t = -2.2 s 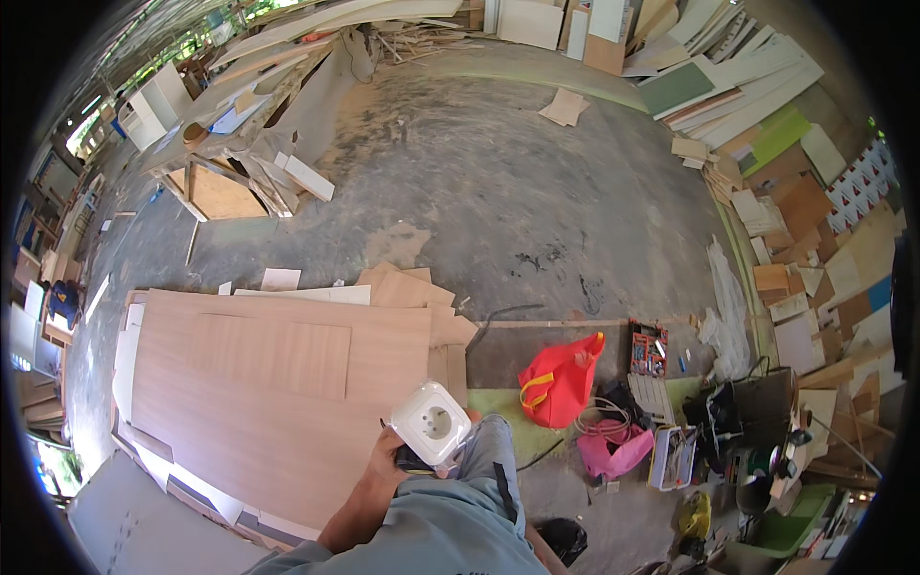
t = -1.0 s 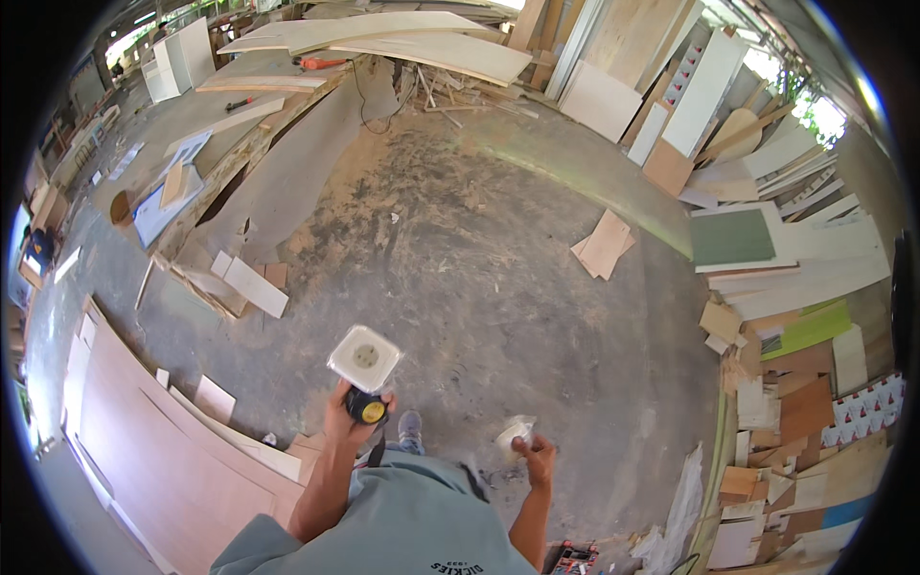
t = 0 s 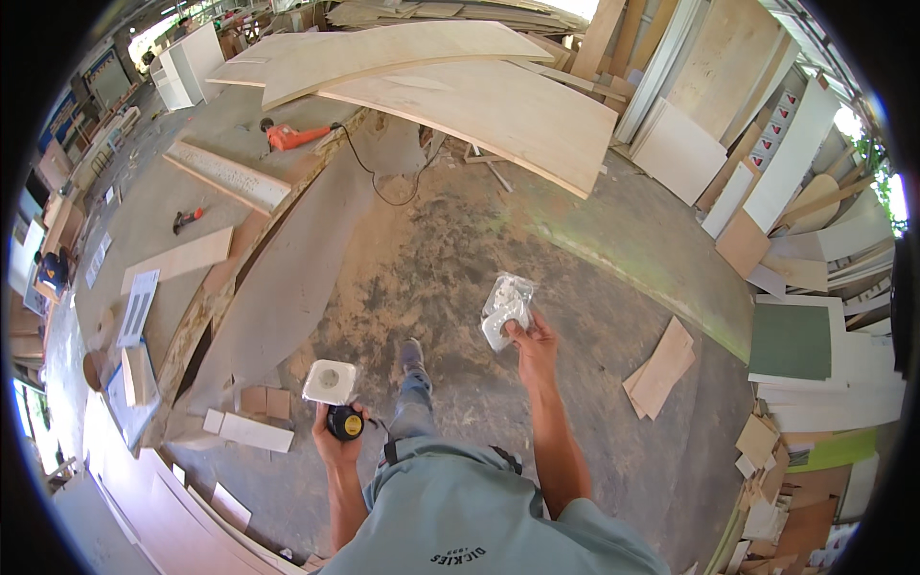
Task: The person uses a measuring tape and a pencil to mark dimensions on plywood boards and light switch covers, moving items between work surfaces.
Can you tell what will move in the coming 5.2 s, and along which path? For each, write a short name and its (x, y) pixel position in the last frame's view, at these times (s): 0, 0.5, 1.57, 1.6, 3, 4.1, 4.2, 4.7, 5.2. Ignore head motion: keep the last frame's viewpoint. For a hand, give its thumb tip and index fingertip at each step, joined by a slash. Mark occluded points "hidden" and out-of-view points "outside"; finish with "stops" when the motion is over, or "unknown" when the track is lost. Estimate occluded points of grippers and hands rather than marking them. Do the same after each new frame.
white wall socket in plastic wrap: (329, 381) (385, 159) (454, 89) stops
white wall socket in plastic wrap: (513, 293) (499, 162) (471, 111) stops
white wall socket in plastic wrap: (503, 322) (485, 184) (491, 141) (495, 143) (511, 129) (511, 129) (510, 134) (519, 115) (521, 113)
black tape measure with yellow blade: (345, 423) (373, 212) (412, 122) (410, 122) (495, 142) (572, 197) (572, 197) (574, 190) (601, 184)
left hand: (318, 400)/(334, 389) (368, 190)/(372, 186) (420, 125)/(418, 119) (417, 125)/(416, 119) (492, 131)/(499, 138) (499, 139)/(485, 139) (501, 157)/(491, 144) (510, 142)/(504, 127) (509, 135)/(513, 131)
right hand: (509, 325)/(515, 309) (489, 184)/(497, 180) (495, 148)/(498, 156) (499, 150)/(500, 159) (520, 148)/(523, 153) (563, 191)/(565, 193) (564, 190)/(565, 194) (566, 187)/(563, 185) (595, 185)/(588, 184)

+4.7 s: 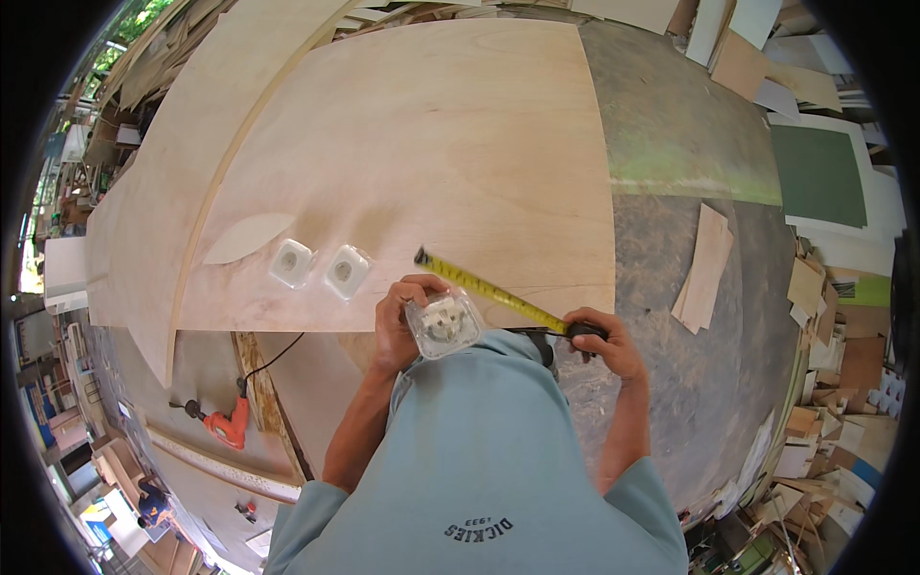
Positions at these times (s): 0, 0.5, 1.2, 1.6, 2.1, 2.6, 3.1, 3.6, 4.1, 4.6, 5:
white wall socket in plastic wrap: (444, 323) (455, 364) (463, 357) (466, 327) (448, 309) (441, 306) stops
black tape measure with yellow blade: (586, 335) (632, 338) (636, 333) (624, 340) (612, 328) (613, 324) (612, 318) stops
left hand: (452, 318)/(424, 304) (453, 363)/(454, 345) (443, 357)/(474, 326) (450, 310)/(474, 304) (408, 284)/(454, 268) (404, 286)/(449, 268) (405, 294)/(449, 271) (406, 293)/(448, 269) stops
right hand: (574, 339)/(567, 322) (624, 352)/(610, 337) (628, 346)/(613, 332) (613, 348)/(602, 335) (600, 340)/(594, 322) (599, 336)/(595, 315) (600, 330)/(594, 308) (598, 329)/(593, 308) (595, 322)/(590, 302) stops

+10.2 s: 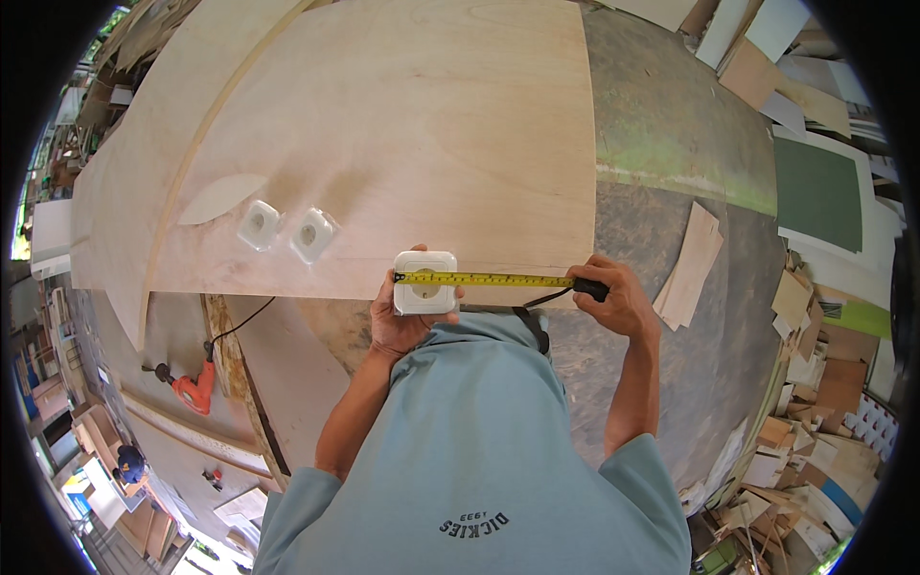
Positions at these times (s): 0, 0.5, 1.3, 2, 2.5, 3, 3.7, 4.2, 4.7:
white wall socket in plastic wrap: (424, 282) (427, 277) (425, 255) (446, 251) (430, 209) (410, 185) stops
black tape measure with yellow blade: (591, 289) (595, 289) (588, 306) (604, 291) (579, 289) (528, 298) (508, 289) (432, 275) (414, 272)
left hand: (384, 267)/(422, 244) (387, 263)/(426, 239) (392, 230)/(434, 218) (407, 232)/(451, 215) (435, 203)/(426, 189) (486, 230)/(481, 210) (525, 288)/(523, 285) (455, 272)/(437, 274) (438, 273)/(417, 275)
right hand: (579, 296)/(572, 277) (583, 299)/(577, 278) (575, 312)/(574, 288) (592, 296)/(589, 275) (592, 273)/(591, 258) (548, 276)/(541, 273) (574, 279)/(568, 287) (593, 279)/(591, 291) (576, 280)/(579, 283)

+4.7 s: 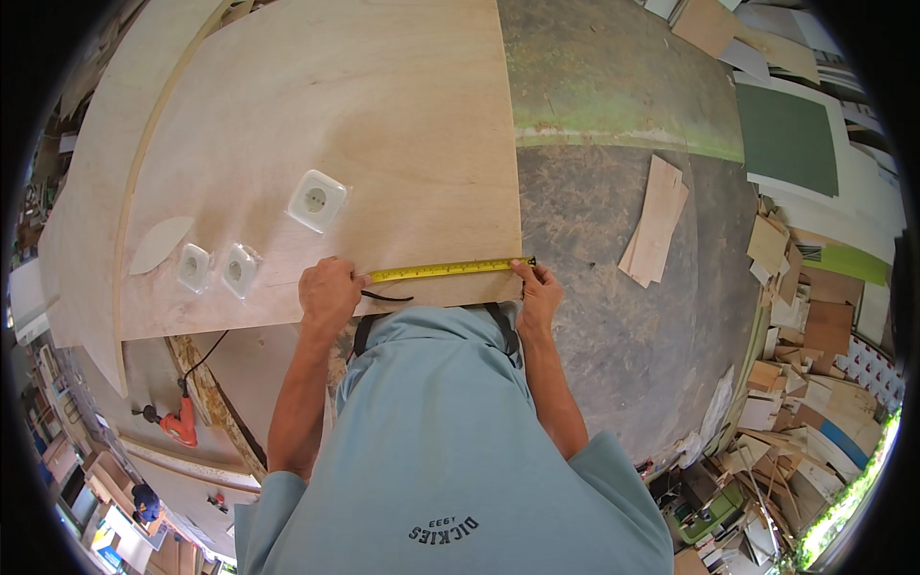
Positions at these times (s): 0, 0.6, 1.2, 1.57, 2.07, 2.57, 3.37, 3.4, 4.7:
right hand: (517, 262)/(522, 264) (504, 265)/(512, 258) (510, 261)/(514, 254) (511, 262)/(515, 254) (511, 260)/(515, 252) (511, 258)/(515, 251) (529, 258)/(528, 256) (535, 262)/(534, 261) (536, 344)/(534, 347)

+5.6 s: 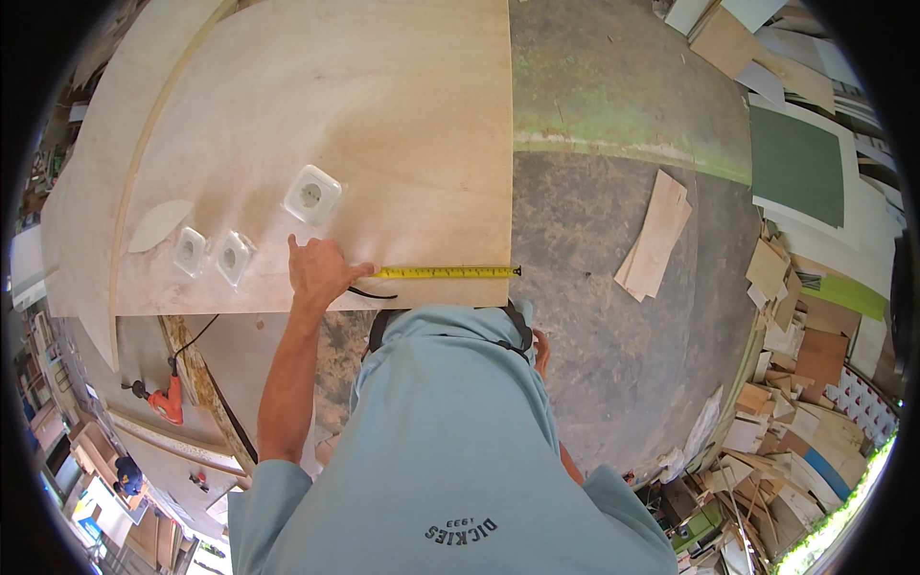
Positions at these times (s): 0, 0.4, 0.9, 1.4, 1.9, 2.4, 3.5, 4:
blue pen: hidden hidden (638, 307) (501, 240) (475, 259) stops
right hand: (526, 341)/(526, 342) (530, 354)/(531, 355) (634, 339)/(637, 332) (463, 253)/(465, 242) (445, 265)/(444, 262) stops

